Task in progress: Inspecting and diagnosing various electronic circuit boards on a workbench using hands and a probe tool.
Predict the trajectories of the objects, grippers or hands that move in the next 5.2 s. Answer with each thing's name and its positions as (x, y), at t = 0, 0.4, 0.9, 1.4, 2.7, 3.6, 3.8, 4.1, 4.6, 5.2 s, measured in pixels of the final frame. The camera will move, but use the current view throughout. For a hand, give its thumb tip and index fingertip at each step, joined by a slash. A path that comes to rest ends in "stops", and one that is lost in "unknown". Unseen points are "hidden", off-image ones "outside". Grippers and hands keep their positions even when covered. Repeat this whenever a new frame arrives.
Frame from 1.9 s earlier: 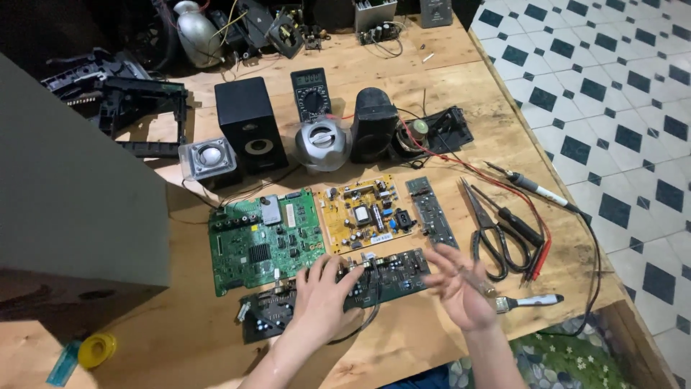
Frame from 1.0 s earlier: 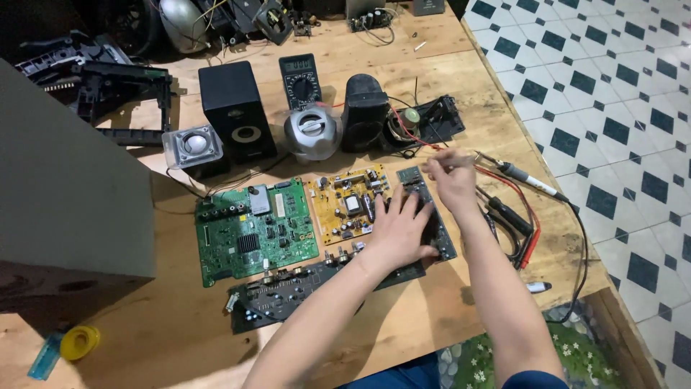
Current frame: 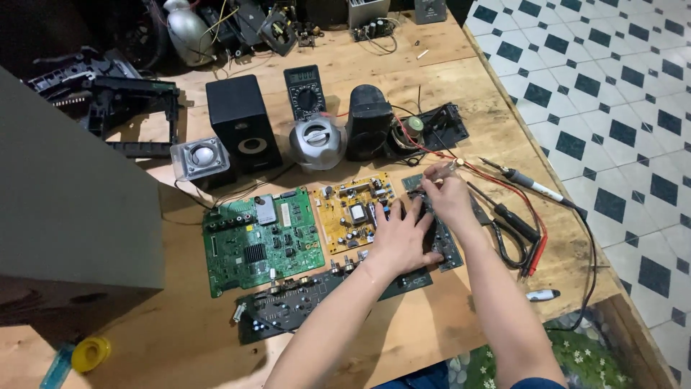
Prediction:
clear-handled tester screwdriver: (442, 174) (447, 172) (424, 165) (426, 161) (461, 164) (454, 174) (458, 173) (452, 178) (467, 182) (444, 186)
right hand: (427, 181)/(429, 172) (428, 178)/(429, 174) (410, 174)/(419, 179) (414, 172)/(416, 170) (441, 163)/(439, 166) (439, 171)/(441, 173) (444, 171)/(447, 171) (432, 177)/(438, 177) (438, 173)/(440, 177) (432, 184)/(432, 189)

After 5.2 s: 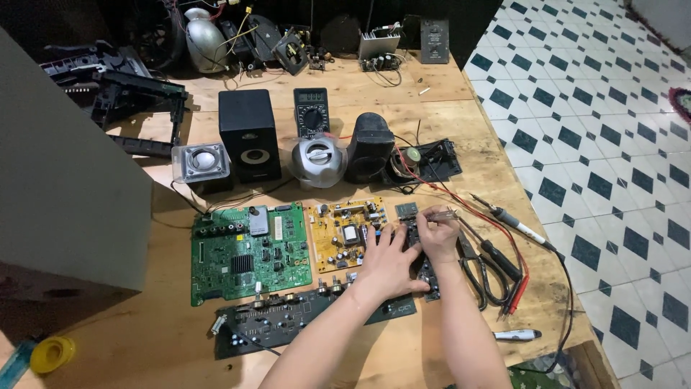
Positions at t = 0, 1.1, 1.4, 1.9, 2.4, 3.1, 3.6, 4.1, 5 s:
clear-handled tester screwdriver: (436, 217) (410, 353) (368, 363) (501, 316) (499, 260) (439, 255) stops
right hand: (424, 215)/(424, 219) (415, 365)/(414, 347) (373, 367)/(371, 356) (475, 323)/(476, 305) (468, 269)/(483, 254) (537, 328)/(558, 321) unknown

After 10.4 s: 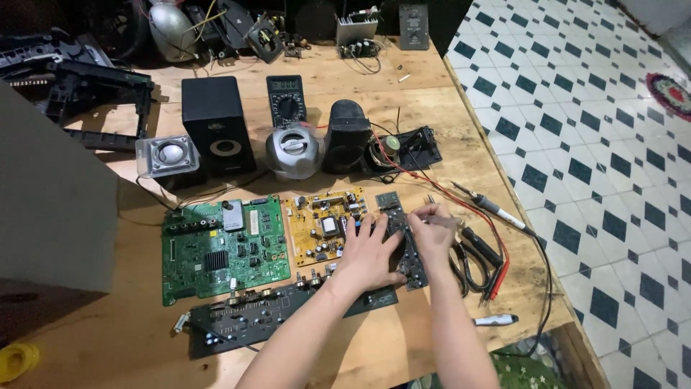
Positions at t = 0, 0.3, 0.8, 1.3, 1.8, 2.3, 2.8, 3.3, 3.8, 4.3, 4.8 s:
clear-handled tester screwdriver: (432, 219) (439, 223) (431, 226) (432, 226) (432, 227) (420, 213) stops
right hand: (409, 216)/(416, 215) (412, 218)/(418, 217) (406, 219)/(413, 219) (407, 216)/(414, 218) (404, 217)/(413, 217) (397, 208)/(414, 199) (398, 210)/(406, 208) stops

